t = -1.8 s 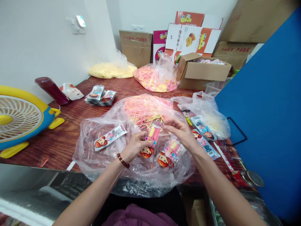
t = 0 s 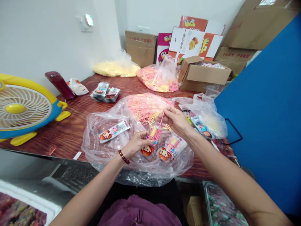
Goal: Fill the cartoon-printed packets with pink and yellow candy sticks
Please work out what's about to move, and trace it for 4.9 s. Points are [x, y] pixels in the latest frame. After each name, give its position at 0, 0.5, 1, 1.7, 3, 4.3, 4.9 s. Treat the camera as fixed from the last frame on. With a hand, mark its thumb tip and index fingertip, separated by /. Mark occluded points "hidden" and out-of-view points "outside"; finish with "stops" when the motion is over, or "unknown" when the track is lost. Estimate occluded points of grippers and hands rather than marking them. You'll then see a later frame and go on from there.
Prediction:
cartoon-printed candy packet: [151, 141] [151, 139] [154, 137] [154, 138] [155, 139] [166, 139] [169, 149]
single pink candy stick: [162, 119] [158, 129] hidden hidden hidden hidden hidden
left hand: [157, 142]/[155, 139] [158, 139]/[154, 137] [161, 138]/[158, 134] [161, 138]/[158, 135] [162, 140]/[158, 136] [164, 140]/[167, 137] [113, 127]/[112, 128]
right hand: [164, 108]/[166, 112] [161, 122]/[163, 123] [161, 127]/[166, 130] [162, 128]/[163, 132] [158, 129]/[162, 133] [176, 127]/[180, 131] [165, 128]/[165, 126]

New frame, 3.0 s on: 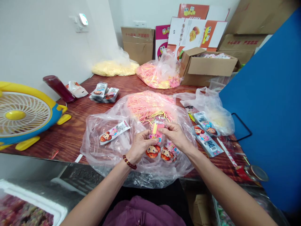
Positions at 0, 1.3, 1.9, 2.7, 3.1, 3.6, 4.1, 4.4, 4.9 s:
cartoon-printed candy packet: [155, 139] [167, 138] [170, 149] stops
left hand: [162, 141]/[158, 136] [164, 140]/[168, 137] [112, 129]/[112, 130] [154, 124]/[152, 126] [157, 119]/[157, 119] [152, 125]/[150, 124] [157, 124]/[158, 125] [149, 124]/[151, 126] [118, 127]/[118, 125]
right hand: [158, 129]/[162, 133] [177, 126]/[181, 130] [166, 127]/[166, 125] [168, 122]/[170, 122] [165, 121]/[166, 121] [159, 124]/[158, 118] [160, 121]/[159, 120] [157, 123]/[156, 119] [159, 120]/[155, 119]

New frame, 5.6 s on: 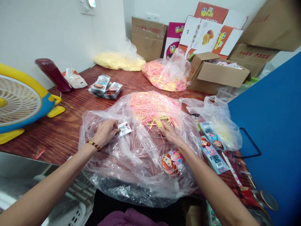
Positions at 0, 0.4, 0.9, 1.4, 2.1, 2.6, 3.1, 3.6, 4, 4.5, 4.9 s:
cartoon-printed candy packet: [117, 132] [114, 133] [119, 133] [145, 139] [148, 144] [154, 144] [157, 141] [157, 137] [156, 130] [153, 134] [150, 142]
bunch of pink and yellow candy sticks: [159, 124] [159, 124] [159, 125] [166, 122] [164, 122] [182, 117] [168, 126] [162, 130] [160, 125] [156, 127] [153, 133]
single yellow candy stick: hidden hidden hidden hidden hidden hidden hidden hidden [178, 119] [179, 113] [171, 126]
left hand: [119, 129]/[117, 128] [116, 126]/[114, 127] [126, 121]/[125, 117] [153, 127]/[148, 129] [157, 133]/[151, 141] [161, 132]/[159, 139] [164, 130]/[164, 131] [160, 127]/[161, 130] [156, 122]/[160, 122] [154, 122]/[155, 124] [156, 132]/[154, 131]
right hand: [158, 128]/[156, 126] [156, 127]/[155, 126] [155, 128]/[156, 128] [165, 120]/[163, 119] [162, 125]/[163, 129] [187, 111]/[184, 110] [171, 120]/[166, 119] [171, 114]/[164, 115] [190, 105]/[185, 107] [183, 104]/[177, 106] [173, 115]/[170, 114]

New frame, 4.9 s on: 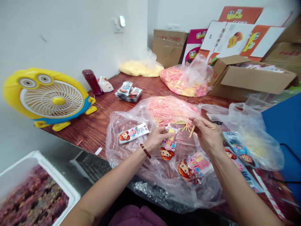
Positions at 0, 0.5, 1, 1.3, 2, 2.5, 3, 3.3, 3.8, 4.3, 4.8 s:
cartoon-printed candy packet: [169, 144] [171, 144] [178, 147] [184, 149] [200, 167] [193, 168] stops
cartoon-printed candy packet: [134, 132] [134, 132] [134, 132] [134, 132] [134, 132] [134, 132] [134, 132] [138, 130] [139, 129] [143, 129] [149, 127]
bunch of pink and yellow candy sticks: [171, 136] [171, 137] [176, 139] [181, 140] [200, 163] [200, 163] [200, 163] [200, 163] [200, 163] hidden hidden
single yellow candy stick: [192, 131] [195, 135] [192, 134] [201, 136] [217, 156] hidden hidden hidden hidden hidden hidden
left hand: [176, 134]/[173, 134] [178, 137]/[174, 137] [186, 140]/[182, 140] [189, 147]/[187, 146] [189, 170]/[192, 165] [147, 134]/[149, 133] [140, 129]/[140, 126] [141, 129]/[140, 125] [139, 127]/[140, 128] [144, 124]/[144, 123] [150, 118]/[150, 118]
right hand: [194, 120]/[191, 118] [193, 123]/[189, 127] [184, 134]/[182, 132] [190, 135]/[197, 143] [210, 154]/[212, 156] [185, 125]/[182, 122] [185, 125]/[177, 120] [182, 125]/[178, 125] [179, 126]/[177, 127] [179, 127]/[179, 124] [175, 130]/[175, 127]

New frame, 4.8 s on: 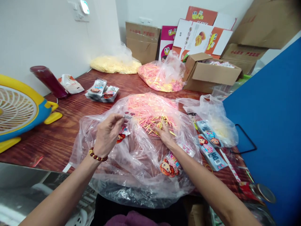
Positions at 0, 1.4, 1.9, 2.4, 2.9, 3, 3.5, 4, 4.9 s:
cartoon-printed candy packet: [122, 131] [136, 147] [138, 148] [144, 147] [144, 147] [145, 144] [145, 137] [139, 136] [143, 139]
bunch of pink and yellow candy sticks: [160, 125] [159, 122] [158, 123] [171, 118] [166, 123] [161, 125] [151, 129] [145, 128] [148, 130]
left hand: [124, 121]/[125, 120] [146, 134]/[142, 138] [150, 135]/[147, 143] [152, 134]/[150, 140] [153, 133]/[152, 136] [154, 131]/[153, 133] [149, 125]/[151, 127] [146, 124]/[149, 125] [149, 124]/[152, 127]
right hand: [155, 127]/[155, 124] [155, 126]/[154, 128] [153, 128]/[158, 133] [170, 113]/[167, 112] [162, 119]/[156, 120] [158, 121]/[152, 120] [158, 115]/[154, 116] [155, 116]/[152, 118] [152, 122]/[153, 125]

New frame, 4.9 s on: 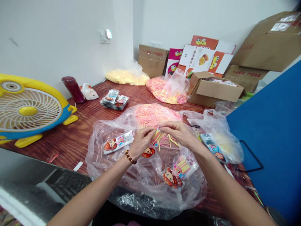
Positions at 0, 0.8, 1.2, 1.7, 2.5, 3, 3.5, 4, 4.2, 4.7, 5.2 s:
cartoon-printed candy packet: [152, 143] [159, 142] [160, 145] [160, 147] [161, 142] [160, 143] [160, 144] stops
bunch of pink and yellow candy sticks: [156, 137] [162, 134] [163, 136] [164, 141] [164, 139] [162, 140] stops
single yellow candy stick: hidden hidden hidden hidden hidden hidden hidden [173, 131] [182, 123] [170, 137] hidden
left hand: [157, 131]/[159, 134] [165, 141]/[164, 137] [166, 145]/[165, 140] [165, 148]/[166, 145] [161, 144]/[159, 147] [160, 144]/[160, 146] [160, 146]/[160, 145] [165, 147]/[163, 145] [165, 148]/[162, 146] [164, 147]/[162, 145] [161, 146]/[161, 148]
right hand: [160, 130]/[161, 133] [165, 136]/[166, 138] [174, 132]/[173, 128] [172, 132]/[179, 140] [169, 133]/[174, 139] [170, 138]/[172, 141] [169, 138]/[171, 141] [174, 128]/[176, 132] [191, 115]/[191, 119] [172, 134]/[177, 140] [170, 136]/[173, 140]

